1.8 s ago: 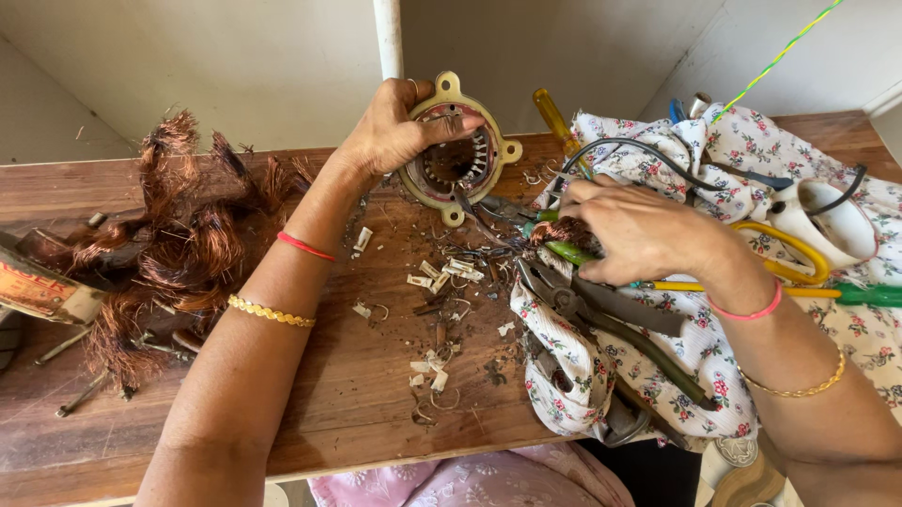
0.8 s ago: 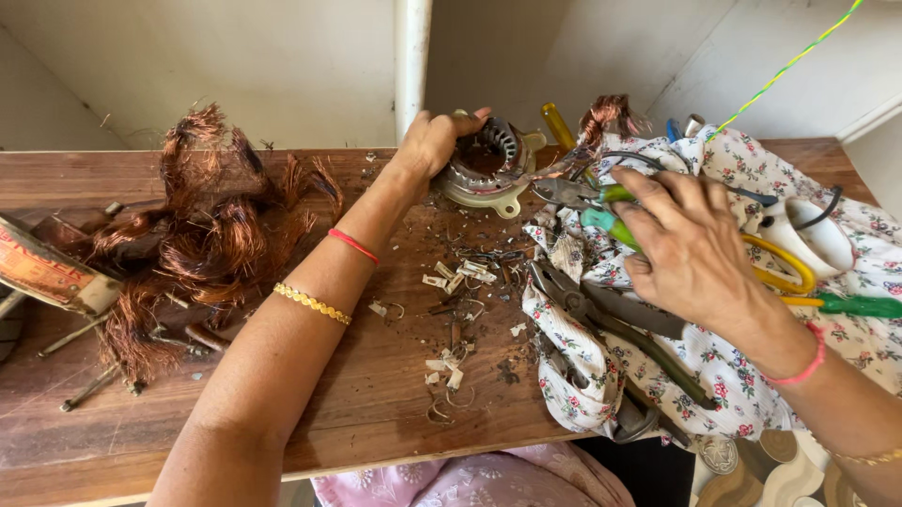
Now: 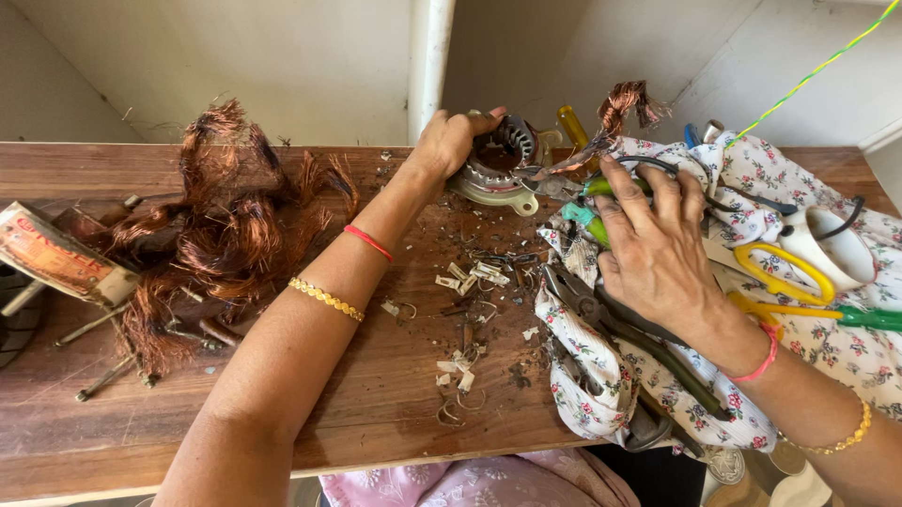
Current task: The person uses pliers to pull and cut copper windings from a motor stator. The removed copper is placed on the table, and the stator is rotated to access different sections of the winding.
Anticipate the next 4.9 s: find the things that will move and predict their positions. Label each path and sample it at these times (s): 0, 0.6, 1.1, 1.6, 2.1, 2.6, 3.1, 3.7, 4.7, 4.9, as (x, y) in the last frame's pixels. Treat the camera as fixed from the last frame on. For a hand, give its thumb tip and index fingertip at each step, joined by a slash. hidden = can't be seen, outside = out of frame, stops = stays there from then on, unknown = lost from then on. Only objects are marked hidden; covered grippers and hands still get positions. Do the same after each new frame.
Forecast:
twisted copper winding bundle: (612, 124) (623, 154) (604, 162) (589, 169) (594, 147) (612, 121) (608, 123) (616, 134) (600, 148) (596, 143)
left hand: (493, 117)/(507, 115) (496, 116)/(476, 137) (495, 118)/(468, 130) (506, 126)/(503, 129) (511, 122)/(491, 131) (510, 113)/(495, 133) (504, 116)/(478, 134) (510, 123)/(487, 144) (514, 142)/(490, 130) (508, 142)/(491, 129)
right hand: (609, 250)/(607, 199) (611, 223)/(608, 199) (625, 243)/(590, 196) (645, 241)/(586, 206) (643, 212)/(616, 192) (655, 217)/(650, 186) (636, 205)/(650, 182) (637, 211)/(640, 183) (628, 245)/(615, 205) (633, 244)/(621, 205)

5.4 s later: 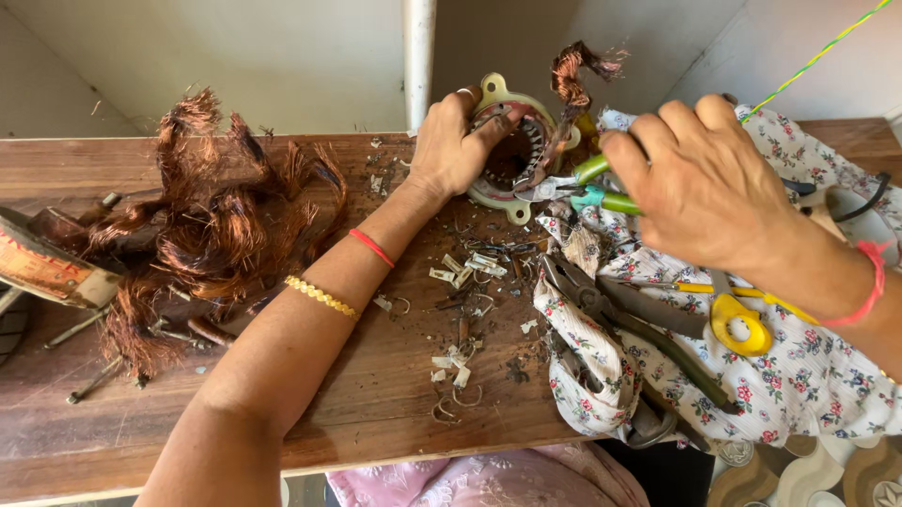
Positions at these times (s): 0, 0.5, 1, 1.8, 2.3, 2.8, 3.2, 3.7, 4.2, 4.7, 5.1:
round motor stator with cream flange: (507, 149) (530, 132) (537, 132) (510, 141) (512, 150) (511, 148) (509, 149) (509, 147) (522, 145) (507, 144) (514, 142)
bright green-handled cutting pliers: (589, 186) (592, 211) (602, 201) (595, 185) (584, 186) (584, 180) (585, 187) (589, 186) (601, 199) (586, 196) (601, 179)
twisted copper winding bundle: (571, 100) (614, 193) (636, 191) (594, 104) (594, 97) (596, 94) (593, 96) (575, 113) (607, 135) (614, 133) (618, 118)
left hand: (515, 113)/(496, 108) (524, 125)/(490, 108) (523, 124)/(499, 116) (504, 102)/(482, 111) (502, 105)/(490, 108) (510, 111)/(505, 110) (513, 108)/(494, 121) (516, 113)/(495, 107) (531, 126)/(494, 116) (510, 104)/(494, 109) (518, 103)/(500, 105)
right hand: (657, 184)/(630, 154) (631, 210)/(637, 197) (634, 213)/(631, 192) (631, 196)/(640, 184) (624, 200)/(623, 173) (621, 188)/(623, 137) (627, 201)/(632, 170) (650, 206)/(641, 196) (653, 234)/(634, 241) (642, 235)/(613, 197) (685, 215)/(640, 177)

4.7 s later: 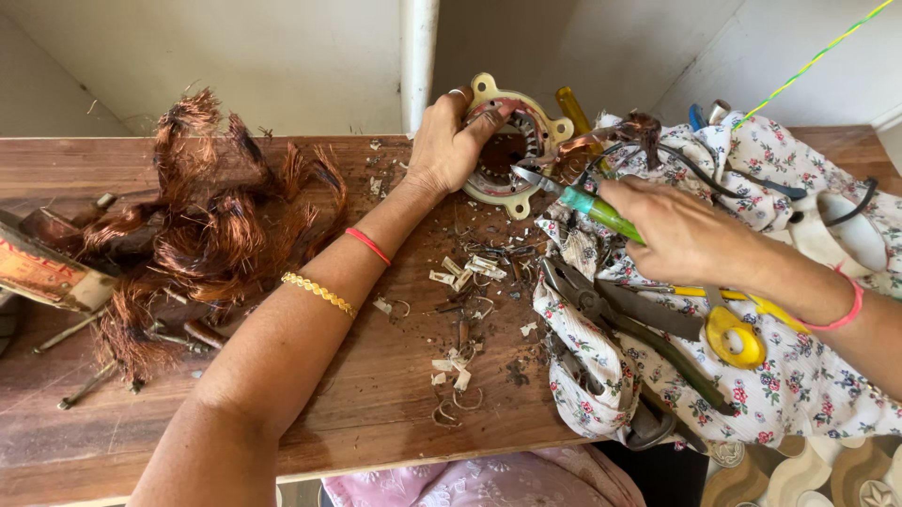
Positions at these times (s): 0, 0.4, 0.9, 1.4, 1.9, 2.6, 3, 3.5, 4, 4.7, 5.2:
bright green-handled cutting pliers: (579, 199) (594, 182) (582, 187) (585, 187) (590, 192) (596, 197) (589, 195) (589, 196) (578, 190) stops
twisted copper winding bundle: (607, 137) (611, 122) (585, 108) (575, 115) (581, 128) (606, 135) (596, 128) (585, 116) (580, 112) (574, 120) (567, 123)
left hand: (505, 107)/(489, 112) (513, 107)/(494, 108) (507, 102)/(485, 117) (509, 108)/(479, 116) (517, 114)/(487, 112) (521, 116)/(499, 101) (507, 104)/(494, 107) (508, 98)/(489, 110) (503, 100)/(486, 118) (503, 105)/(476, 114) (505, 115)/(487, 105)
right hand: (635, 238)/(606, 200) (677, 219)/(632, 180) (635, 206)/(628, 185) (642, 210)/(636, 174) (643, 209)/(623, 189) (646, 238)/(640, 224) (640, 237)/(613, 227) (639, 228)/(632, 185) (622, 220)/(625, 183) (630, 225)/(626, 182) (634, 214)/(599, 171)

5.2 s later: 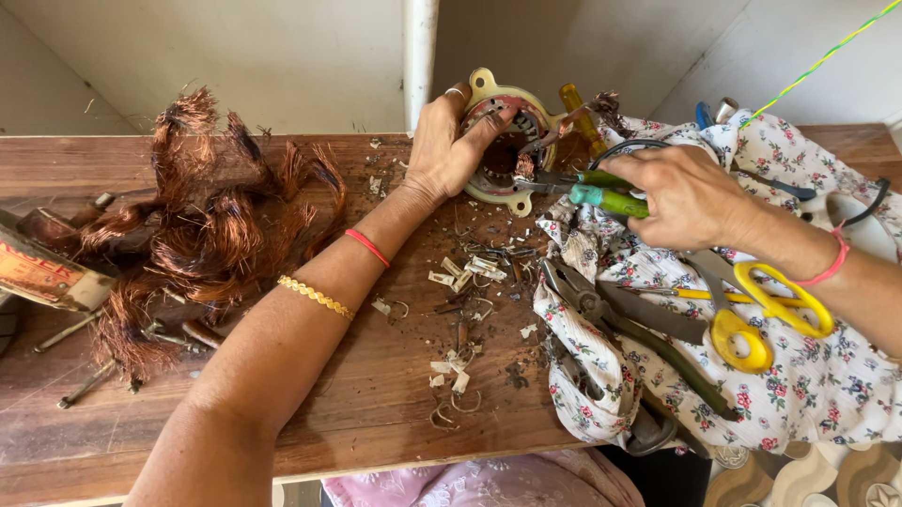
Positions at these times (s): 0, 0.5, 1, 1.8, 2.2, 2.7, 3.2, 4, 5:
round motor stator with cream flange: (503, 144) (505, 144) (505, 147) (542, 144) (533, 127) (529, 124) (517, 120) (492, 129) (490, 143)
bright green-handled cutting pliers: (586, 189) (591, 189) (586, 201) (599, 206) (609, 191) (630, 165) (648, 156) (606, 185) (596, 189)
twisted copper winding bundle: (572, 120) (578, 121) (607, 127) (643, 227) (648, 184) (646, 170) (640, 147) (599, 141) (557, 56)
left hand: (509, 112)/(491, 101) (497, 128)/(481, 115) (491, 128)/(472, 95) (524, 143)/(503, 119) (515, 116)/(494, 107) (517, 102)/(496, 112) (510, 88)/(489, 96) (496, 119)/(469, 94) (449, 96)/(448, 98)
right hand: (639, 213)/(604, 169) (644, 222)/(601, 182) (642, 197)/(629, 164) (637, 212)/(647, 208) (654, 206)/(663, 190) (658, 198)/(678, 175) (664, 186)/(680, 162) (627, 207)/(640, 174) (624, 243)/(632, 186)

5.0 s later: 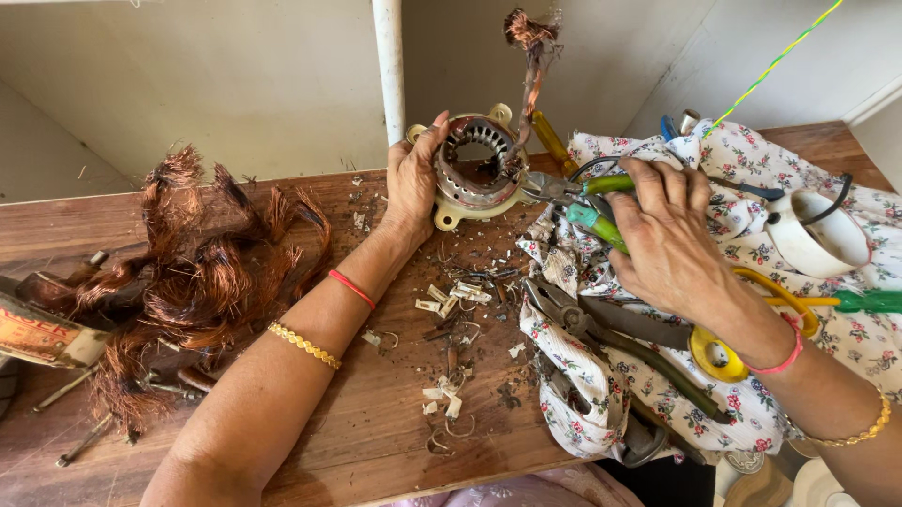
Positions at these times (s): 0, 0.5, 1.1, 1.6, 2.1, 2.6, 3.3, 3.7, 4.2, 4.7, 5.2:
round motor stator with cream flange: (476, 166) (475, 168) (490, 190) (496, 203) (499, 206) (495, 209) (500, 208) stops
bright green-handled cutting pliers: (584, 201) (571, 201) (584, 224) (593, 218) (599, 223) (598, 221) (603, 205) (599, 226) (589, 226) (587, 220) (590, 211)
twisted copper winding bundle: (533, 79) (534, 84) (538, 98) (524, 113) (542, 130) (535, 137) (527, 144) (538, 140) (540, 138) (531, 136) (523, 122)
left hand: (432, 125)/(432, 127) (436, 129)/(441, 125) (477, 133)/(456, 135) (495, 132)/(470, 151) (494, 163)/(480, 144) (475, 172)/(468, 158) (469, 174)/(462, 143) (471, 170)/(471, 151) (477, 173)/(481, 156) (480, 172)/(463, 146) (486, 185)/(479, 153)
right hand: (617, 253)/(618, 196) (597, 254)/(603, 201) (627, 261)/(625, 228) (638, 245)/(632, 194) (621, 241)/(641, 219) (608, 245)/(633, 227) (617, 244)/(636, 238) (659, 260)/(646, 234) (627, 269)/(616, 226) (641, 253)/(635, 211) (637, 227)/(610, 179)

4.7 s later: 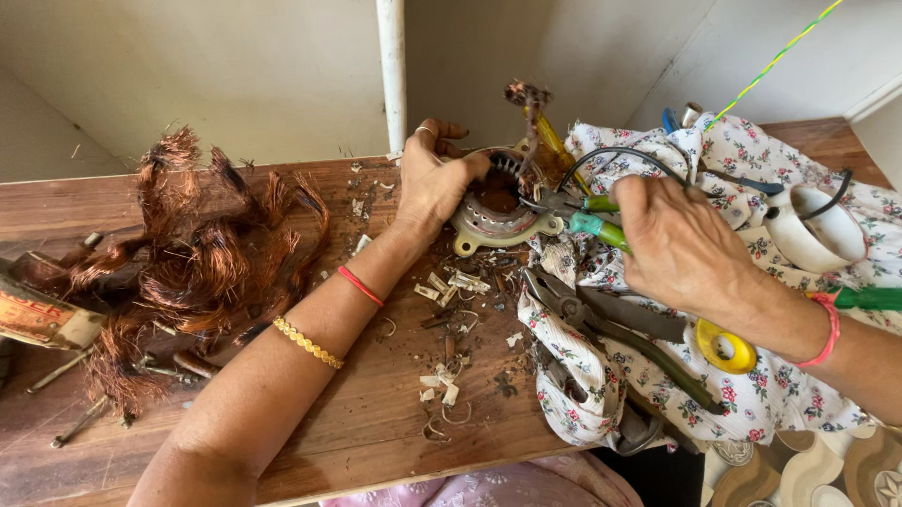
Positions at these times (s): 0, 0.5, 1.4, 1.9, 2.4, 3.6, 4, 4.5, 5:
bright green-handled cutting pliers: (585, 214) (588, 204) (588, 202) (592, 208) (604, 212) (597, 215) (603, 210) (604, 205) (610, 219)
twisted copper winding bundle: (531, 128) (523, 114) (520, 138) (538, 132) (541, 134) (537, 139) (546, 136) stops
left hand: (479, 163)/(463, 137) (484, 176)/(478, 144) (465, 179)/(492, 160) (467, 168)/(496, 147) (476, 166)/(502, 147) (479, 169)/(503, 151) (484, 175)/(511, 156) (484, 166)/(509, 149) (485, 166)/(510, 149)
right hand: (638, 247)/(633, 205) (634, 221)/(609, 173) (637, 236)/(606, 225) (663, 245)/(647, 199) (666, 263)/(640, 217) (659, 237)/(652, 204) (655, 239)/(637, 230) (653, 235)/(635, 207) (667, 268)/(647, 224)

